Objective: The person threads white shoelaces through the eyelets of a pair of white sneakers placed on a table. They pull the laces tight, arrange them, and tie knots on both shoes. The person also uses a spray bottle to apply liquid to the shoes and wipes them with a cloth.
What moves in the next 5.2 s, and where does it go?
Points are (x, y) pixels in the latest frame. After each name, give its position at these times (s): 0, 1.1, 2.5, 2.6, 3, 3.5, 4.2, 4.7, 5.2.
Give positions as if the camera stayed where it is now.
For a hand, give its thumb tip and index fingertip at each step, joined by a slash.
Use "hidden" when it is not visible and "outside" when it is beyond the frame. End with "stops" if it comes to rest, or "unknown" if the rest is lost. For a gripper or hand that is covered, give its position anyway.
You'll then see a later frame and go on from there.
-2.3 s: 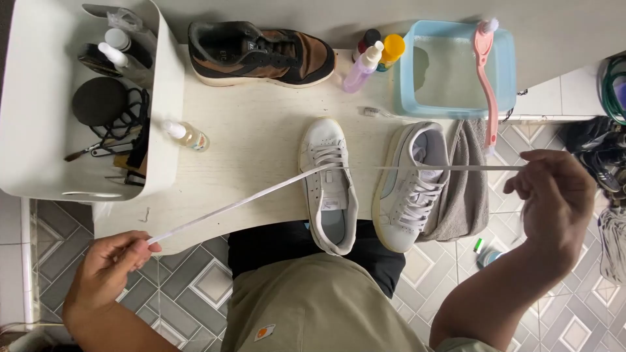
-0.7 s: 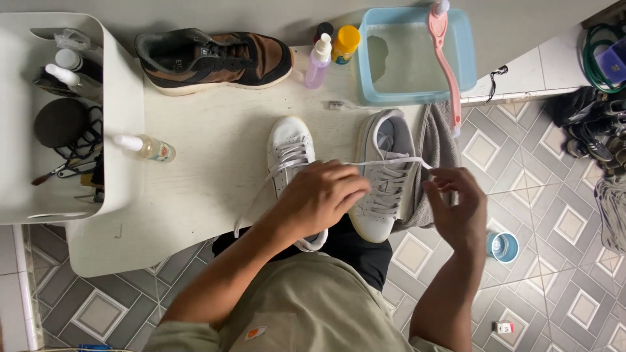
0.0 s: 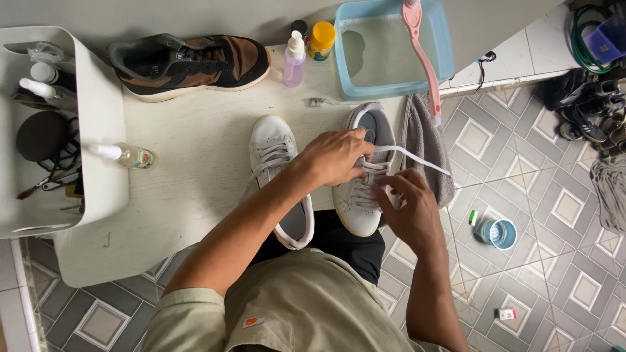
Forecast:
white shoelace: (275, 158) (274, 158) (273, 163) (272, 163) (268, 163) (269, 163) (287, 164) (274, 166) (271, 166)
left hand: (360, 174)/(363, 163) (359, 172)/(365, 162) (254, 179)/(253, 180) (253, 179)/(254, 182) (232, 179)/(236, 188) (209, 189)/(219, 199) (137, 295)/(149, 292) (101, 331)/(104, 339) (189, 243)/(191, 244)
right hand: (379, 193)/(380, 183) (381, 183)/(378, 186) (295, 167)/(298, 169) (296, 165)/(298, 169) (345, 158)/(340, 152) (407, 152)/(407, 147) (440, 187)/(441, 184) (480, 193)/(480, 197) (435, 224)/(445, 227)

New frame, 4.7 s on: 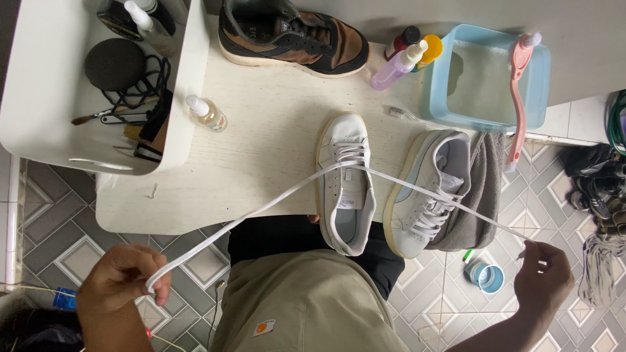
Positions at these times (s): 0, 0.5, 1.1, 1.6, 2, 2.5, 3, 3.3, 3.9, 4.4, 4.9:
white shoelace: (349, 161) (348, 161) (354, 159) (354, 153) (354, 151) (353, 150) (356, 160) (364, 163) (352, 161) stops
left hand: (156, 284)/(155, 292) (254, 216)/(258, 218) (322, 183)/(323, 189) (352, 173)/(358, 177) (362, 171)/(359, 176) (364, 170)/(360, 172) (334, 189)/(322, 198) (183, 262)/(198, 246) (118, 266)/(107, 280) (144, 254)/(164, 265) (249, 219)/(257, 203)
right hand: (532, 243)/(530, 247) (490, 262)/(500, 269) (402, 176)/(416, 171) (386, 169)/(402, 167) (384, 162)/(402, 158) (374, 169)/(395, 151) (371, 179)/(397, 157) (385, 178)/(403, 162) (375, 183)/(390, 164) (326, 203)/(321, 200) (352, 199)/(338, 192)

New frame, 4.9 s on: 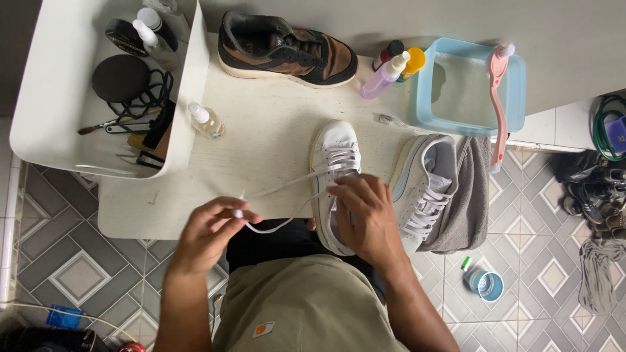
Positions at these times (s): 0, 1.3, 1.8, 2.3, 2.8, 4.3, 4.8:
white sneaker: (335, 188) (336, 184) (336, 184) (336, 185) (343, 196) (349, 197) (350, 195)
white shoelace: (340, 167) (333, 162) (335, 161) (335, 162) (352, 176) (358, 180) (358, 174)
left hand: (243, 221)/(250, 205) (318, 169)/(325, 161) (328, 171)/(332, 163) (330, 193)/(318, 147) (330, 190)/(321, 158) (331, 198)/(324, 194) (340, 212)/(348, 193)
right hand: (341, 199)/(327, 192) (333, 174)/(329, 168) (333, 174)/(329, 170) (352, 176)/(353, 189) outside (428, 234)/(428, 226) (363, 202)/(358, 181)

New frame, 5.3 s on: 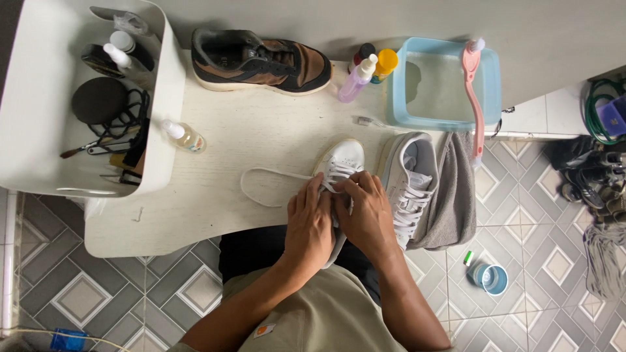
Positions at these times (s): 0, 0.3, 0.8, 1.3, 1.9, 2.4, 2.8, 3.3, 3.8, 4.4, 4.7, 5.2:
white shoelace: (339, 176) (343, 181) (346, 185) (346, 186) (339, 187) (344, 189) (341, 189) (333, 187) stops
left hand: (329, 215)/(332, 199) (334, 227)/(332, 201) (314, 218)/(327, 194) (334, 202)/(354, 194) (228, 157)/(233, 116) (339, 197)/(346, 181) (331, 198)/(319, 193) (319, 194)/(305, 210) (294, 203)/(284, 221) (210, 210)/(215, 218) (184, 209)/(193, 205) (130, 219)/(137, 220)
right hand: (338, 197)/(336, 193) (343, 206)/(345, 203) (390, 221)/(393, 225) (363, 244)/(365, 237) (389, 217)/(382, 214) (418, 288)/(423, 302) (359, 249)/(358, 255) (343, 216)/(356, 214) (357, 201)/(350, 191) (483, 201)/(481, 201) (523, 217)/(526, 217) (469, 212)/(469, 210)

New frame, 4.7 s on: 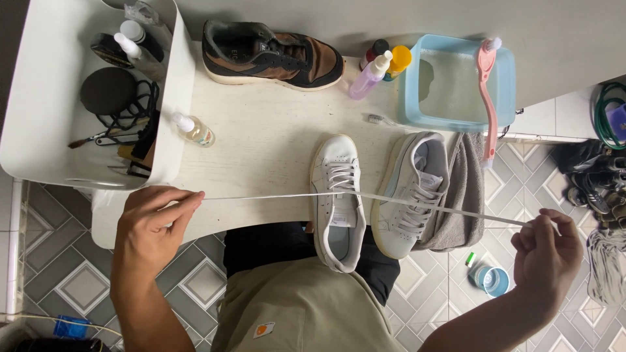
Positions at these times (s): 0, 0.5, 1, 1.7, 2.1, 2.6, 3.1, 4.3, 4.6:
left hand: (194, 200)/(203, 196) (138, 208)/(145, 209) (230, 221)/(235, 214) (313, 191)/(312, 193) (323, 184)/(322, 184) (330, 185)/(327, 184) (328, 186)/(328, 183) (337, 197)/(331, 185) (329, 204)/(323, 185)
right hand: (537, 218)/(541, 218) (479, 211)/(480, 209) (371, 212)/(375, 205) (337, 204)/(336, 198) (336, 201)/(334, 196) (337, 199)/(335, 193) (335, 196)/(332, 191) (334, 196)/(332, 193) (343, 192)/(341, 196)

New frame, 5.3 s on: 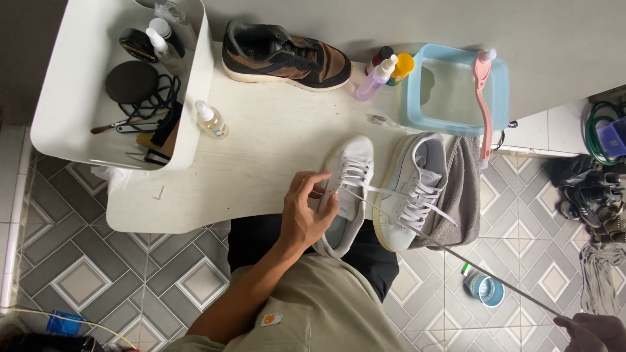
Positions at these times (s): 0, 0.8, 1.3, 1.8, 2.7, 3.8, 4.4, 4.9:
white sneaker: (343, 196) (331, 177) stops
left hand: (333, 195)/(329, 178) (338, 183)/(352, 173) (331, 186)/(339, 179) (343, 179)/(338, 180) (344, 178)/(346, 173) (341, 177)/(340, 176) (165, 187)/(167, 187) (146, 192)/(148, 190)

